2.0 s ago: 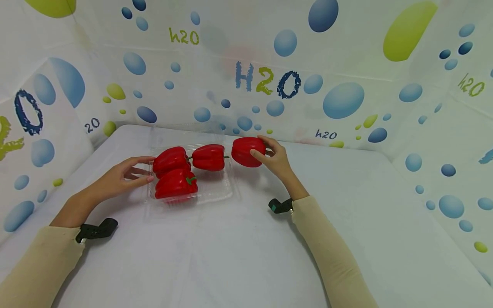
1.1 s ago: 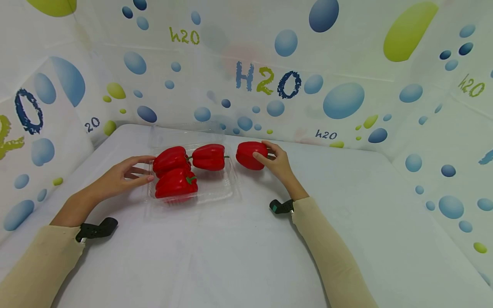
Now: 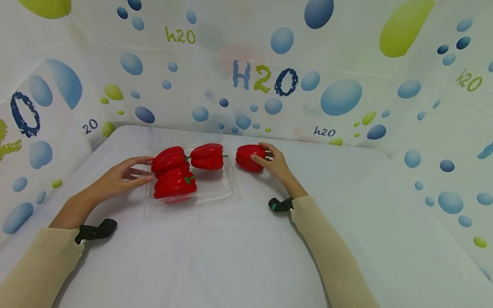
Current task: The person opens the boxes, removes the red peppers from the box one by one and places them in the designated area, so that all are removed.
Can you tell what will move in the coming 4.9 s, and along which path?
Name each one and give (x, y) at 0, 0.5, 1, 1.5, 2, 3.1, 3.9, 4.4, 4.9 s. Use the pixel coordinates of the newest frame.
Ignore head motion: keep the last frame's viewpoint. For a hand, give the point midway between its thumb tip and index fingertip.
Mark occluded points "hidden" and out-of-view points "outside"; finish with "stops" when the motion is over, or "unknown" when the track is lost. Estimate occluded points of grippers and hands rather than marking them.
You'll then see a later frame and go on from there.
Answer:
right hand: (251, 149) (250, 150) (251, 149) (251, 149) (251, 148) (248, 145) (245, 144) (243, 142) (237, 143)

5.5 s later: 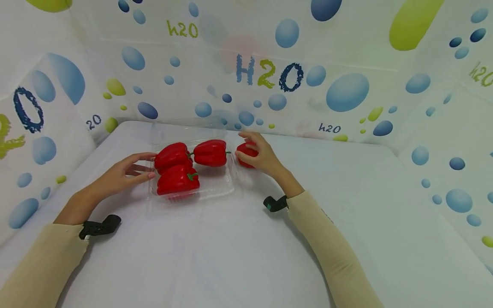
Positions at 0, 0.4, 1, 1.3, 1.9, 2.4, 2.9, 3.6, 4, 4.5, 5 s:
right hand: (232, 144) (227, 149) (217, 150) (213, 152) (209, 154) (209, 155) (209, 154) stops

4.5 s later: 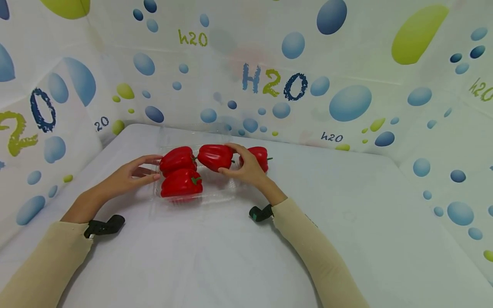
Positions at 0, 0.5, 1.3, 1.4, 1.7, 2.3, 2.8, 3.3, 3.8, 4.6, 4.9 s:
red bell pepper: (216, 157) (216, 157) (219, 153) (220, 152) (223, 150) (231, 149) (237, 148) (248, 148) (259, 147) (273, 147) (277, 147)
right hand: (216, 157) (218, 156) (222, 153) (223, 153) (227, 151) (233, 149) (240, 149) (250, 150) (261, 149) (275, 150) (278, 149)

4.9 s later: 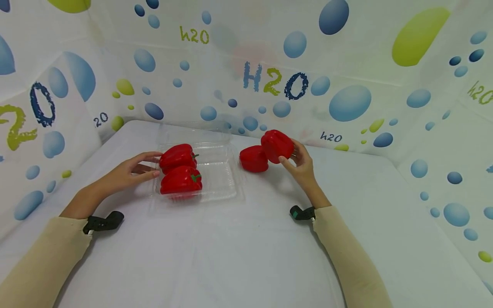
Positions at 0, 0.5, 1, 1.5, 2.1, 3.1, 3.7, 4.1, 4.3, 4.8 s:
red bell pepper: (277, 146) (281, 148) (282, 150) (284, 152) (285, 156) (283, 160) (280, 157) stops
right hand: (278, 148) (282, 149) (283, 150) (286, 151) (287, 152) (284, 157) stops

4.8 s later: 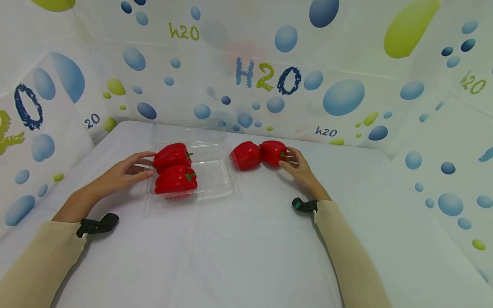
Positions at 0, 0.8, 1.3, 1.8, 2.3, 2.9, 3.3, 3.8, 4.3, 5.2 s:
right hand: (277, 155) (278, 150) (280, 147) (278, 144) (276, 143) (271, 145) (266, 148) (258, 151) (251, 154) (241, 160)

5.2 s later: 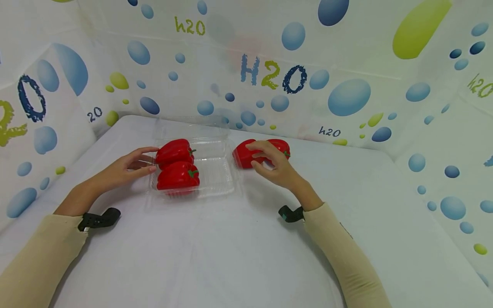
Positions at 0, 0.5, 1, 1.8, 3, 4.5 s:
right hand: (245, 158) (237, 162) (230, 167) (217, 173) (196, 177) (179, 173)

